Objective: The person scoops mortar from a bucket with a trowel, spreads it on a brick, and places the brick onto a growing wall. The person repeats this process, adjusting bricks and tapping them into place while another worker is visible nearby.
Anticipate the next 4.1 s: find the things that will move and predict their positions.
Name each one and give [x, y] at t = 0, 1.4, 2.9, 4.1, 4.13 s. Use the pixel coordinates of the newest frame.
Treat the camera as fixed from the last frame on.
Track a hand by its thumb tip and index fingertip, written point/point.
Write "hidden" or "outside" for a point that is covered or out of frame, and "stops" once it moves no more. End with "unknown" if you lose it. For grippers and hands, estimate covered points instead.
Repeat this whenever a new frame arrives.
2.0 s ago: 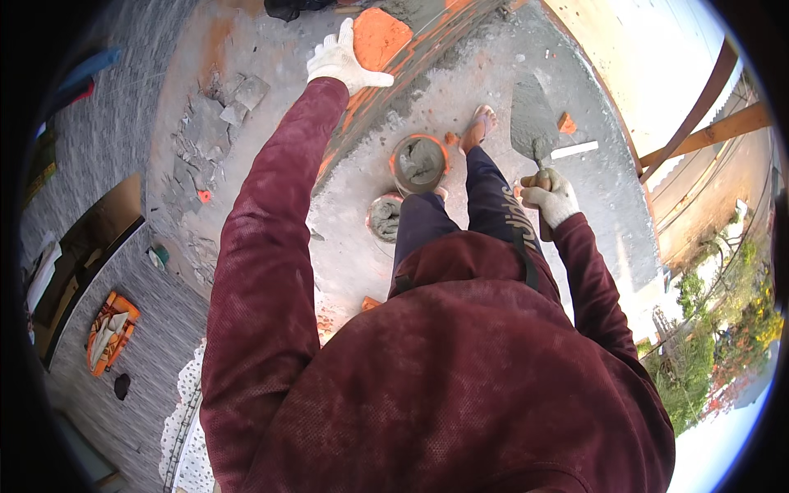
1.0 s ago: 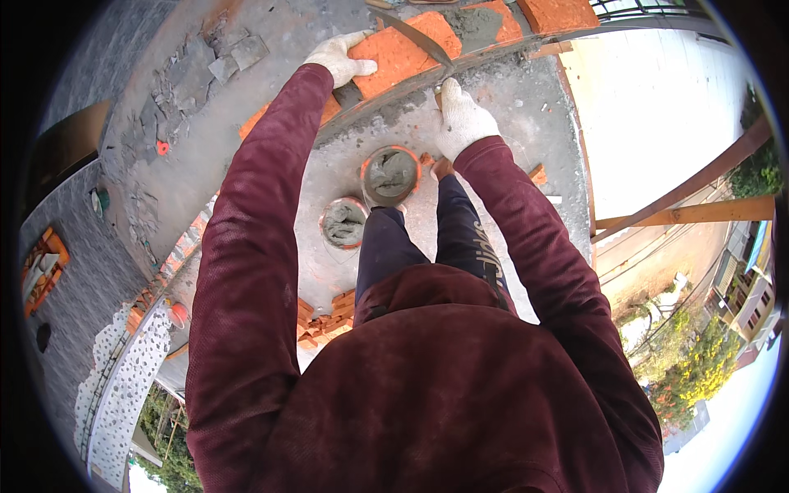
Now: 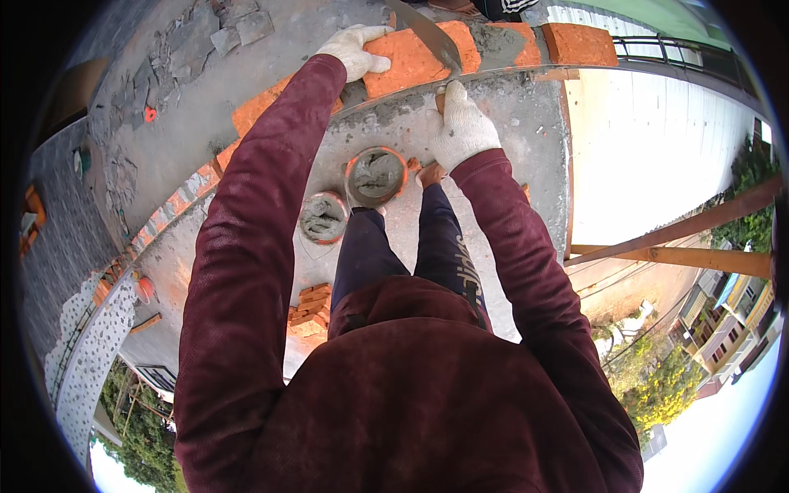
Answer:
steel trowel with wooden handle: [440, 47] [404, 58] [399, 60] [551, 84] [563, 89]
left hand: [387, 63]/[389, 32] [378, 73]/[343, 41] [373, 76]/[337, 46] [396, 93]/[395, 60] [404, 96]/[399, 62]
right hand: [430, 113]/[449, 99] [398, 126]/[417, 111] [380, 122]/[405, 110] [576, 116]/[573, 108] [587, 122]/[585, 114]

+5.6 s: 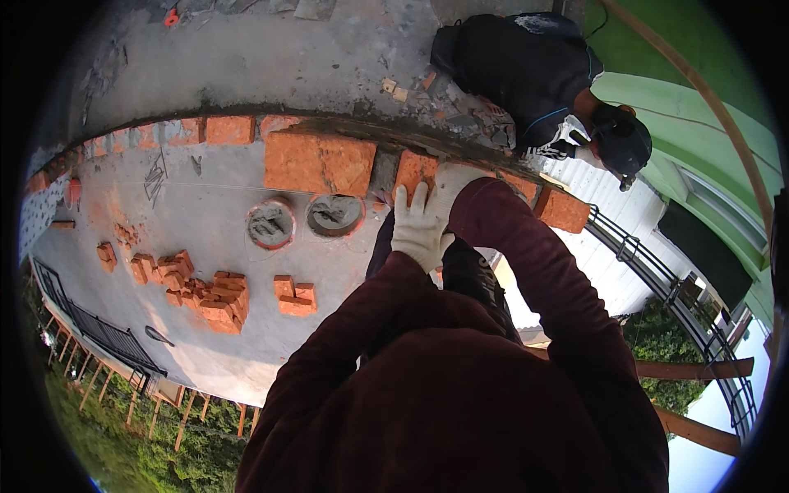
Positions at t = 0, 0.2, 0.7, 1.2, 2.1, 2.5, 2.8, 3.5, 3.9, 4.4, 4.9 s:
steel trowel with wooden handle: hidden hidden [501, 247] [512, 236] [375, 296] [409, 305] [425, 304] [445, 298] [427, 237] [416, 222] [412, 218]
orange mortar bucket: [271, 223] [271, 223] [271, 223] [271, 223] [271, 223] [272, 238] [292, 283] [410, 231] [416, 221] stops
left hand: [452, 231]/[449, 195] [452, 226]/[447, 192] [414, 275]/[400, 247] [377, 323]/[367, 311] [258, 250]/[251, 259] [252, 252]/[262, 260] [268, 285]/[275, 295] [401, 237]/[400, 239] [378, 219]/[377, 214] [360, 337]/[356, 324] [353, 331]/[348, 319]
right hand: [433, 200]/[441, 183] [432, 225]/[436, 204] [509, 289]/[518, 278] [508, 243]/[515, 232] [386, 329]/[392, 316] [402, 337]/[409, 332] [417, 332]/[422, 330] [435, 324]/[441, 318] [435, 264]/[438, 251] [425, 242]/[427, 236] [407, 237]/[412, 234]

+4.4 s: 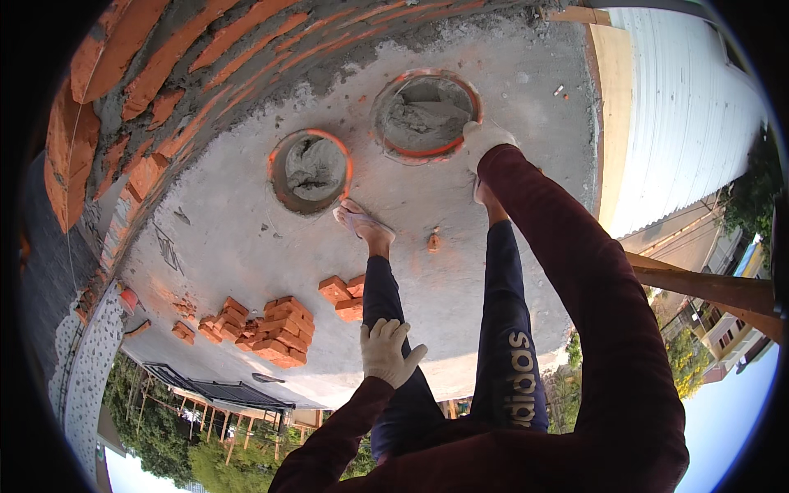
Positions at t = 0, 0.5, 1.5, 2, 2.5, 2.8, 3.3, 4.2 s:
steel trowel with wooden handle: [444, 120] [441, 120] [447, 129] [512, 158] hidden hidden hidden [459, 119]
left hand: [416, 344]/[404, 326] [401, 338]/[387, 321] [392, 332]/[385, 319] [395, 310]/[386, 299] [433, 313]/[422, 302] [440, 312]/[426, 302] [430, 307]/[415, 295] [399, 330]/[390, 320]
right hand: [476, 144]/[475, 135] [449, 151]/[457, 144] [479, 167]/[484, 142] [567, 219]/[556, 202] unknown

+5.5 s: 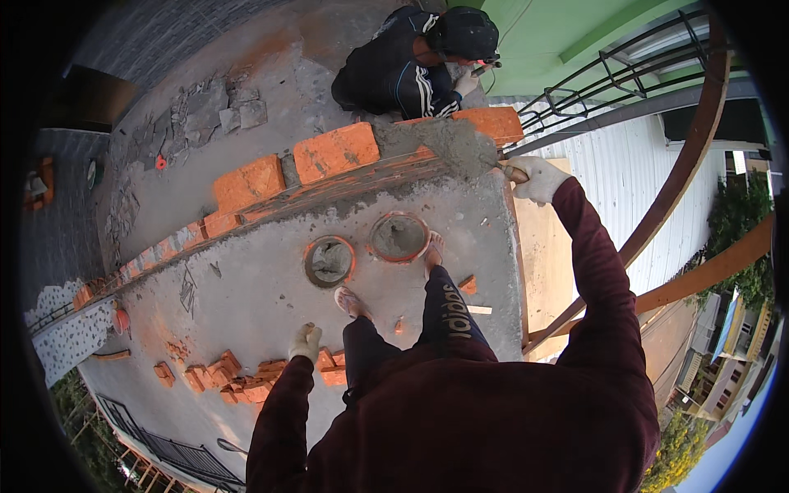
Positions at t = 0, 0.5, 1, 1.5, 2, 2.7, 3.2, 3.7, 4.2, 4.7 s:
steel trowel with wooden handle: [475, 153] [462, 127] [435, 137] [451, 113] [481, 87] [462, 216] [406, 231] [404, 242] [404, 249] [443, 243]
left hand: [321, 331]/[315, 327] [370, 374]/[366, 372] [369, 337]/[364, 332] [379, 341]/[376, 338] [367, 328]/[365, 324] [389, 350]/[378, 336] [402, 362]/[392, 354] [393, 362]/[387, 354] [382, 358]/[378, 349] [390, 350]/[384, 342]
right hand: [514, 193]/[512, 181] [492, 144]/[489, 134] [456, 145]/[466, 146] [481, 123]/[479, 115] [490, 123]/[482, 114] [490, 244]/[492, 238] [417, 229]/[417, 225] [413, 258]/[416, 256] [422, 269]/[422, 258] [477, 268]/[469, 260]

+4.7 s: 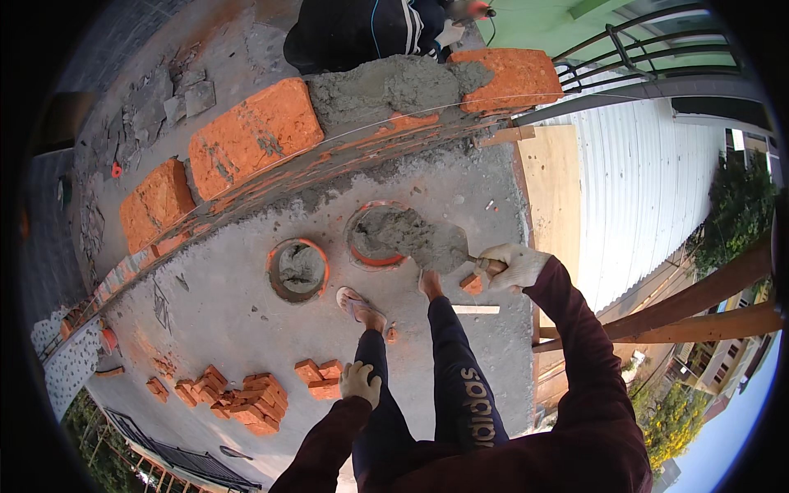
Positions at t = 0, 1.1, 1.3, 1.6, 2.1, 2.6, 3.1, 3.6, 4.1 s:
steel trowel with wooden handle: [444, 249] [529, 89] [557, 107] [471, 179] [375, 159] [426, 237] [393, 227] [394, 237] [494, 218]
left hand: [379, 379]/[372, 368] [388, 368]/[377, 358] [379, 371]/[369, 359] [381, 388]/[371, 380] [387, 393]/[378, 380] [372, 390]/[366, 379] [372, 397]/[364, 383] [373, 391]/[365, 378] [378, 375]/[369, 356]
right hand: [494, 286]/[482, 273] [578, 110]/[580, 114] [610, 156]/[602, 149] [489, 231]/[489, 225] [358, 208]/[360, 214] [442, 261]/[447, 254] [405, 241]/[406, 238] [421, 256]/[419, 248] [543, 250]/[536, 238]

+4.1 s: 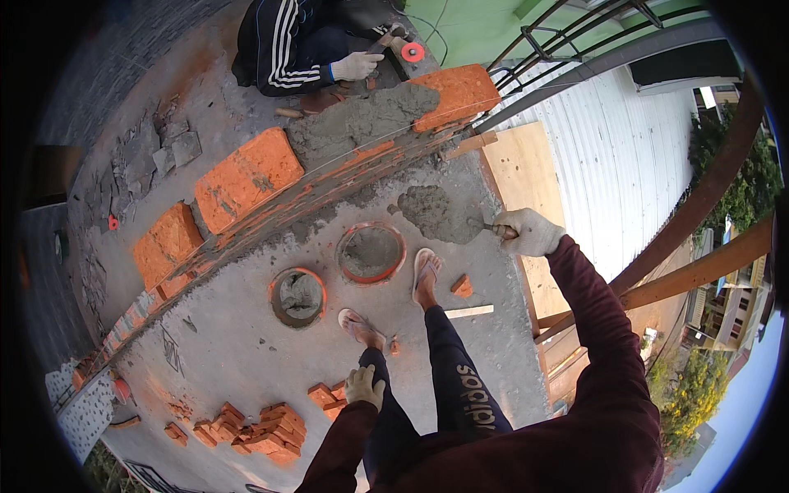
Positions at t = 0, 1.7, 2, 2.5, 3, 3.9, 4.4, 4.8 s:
steel trowel with wooden handle: [459, 221] [337, 213] [352, 251] [354, 316] [410, 370] [509, 276] [490, 346] [477, 357]
clean orange brick: [335, 409] [335, 409] [335, 409] [335, 409] [339, 409] [253, 391] [383, 77] [393, 94]
left hand: [383, 383]/[372, 367] [388, 411]/[383, 406] [397, 421]/[400, 420] [360, 409]/[358, 427] [338, 401]/[341, 410] [270, 414]/[210, 289] [369, 123]/[371, 33] [374, 134]/[382, 58]
right hand: [507, 241]/[499, 231] [337, 247]/[334, 253] [375, 273]/[379, 261] [381, 336]/[383, 327] [425, 392]/[430, 386] [510, 310]/[515, 303] [479, 378]/[483, 378] [471, 387]/[474, 388]

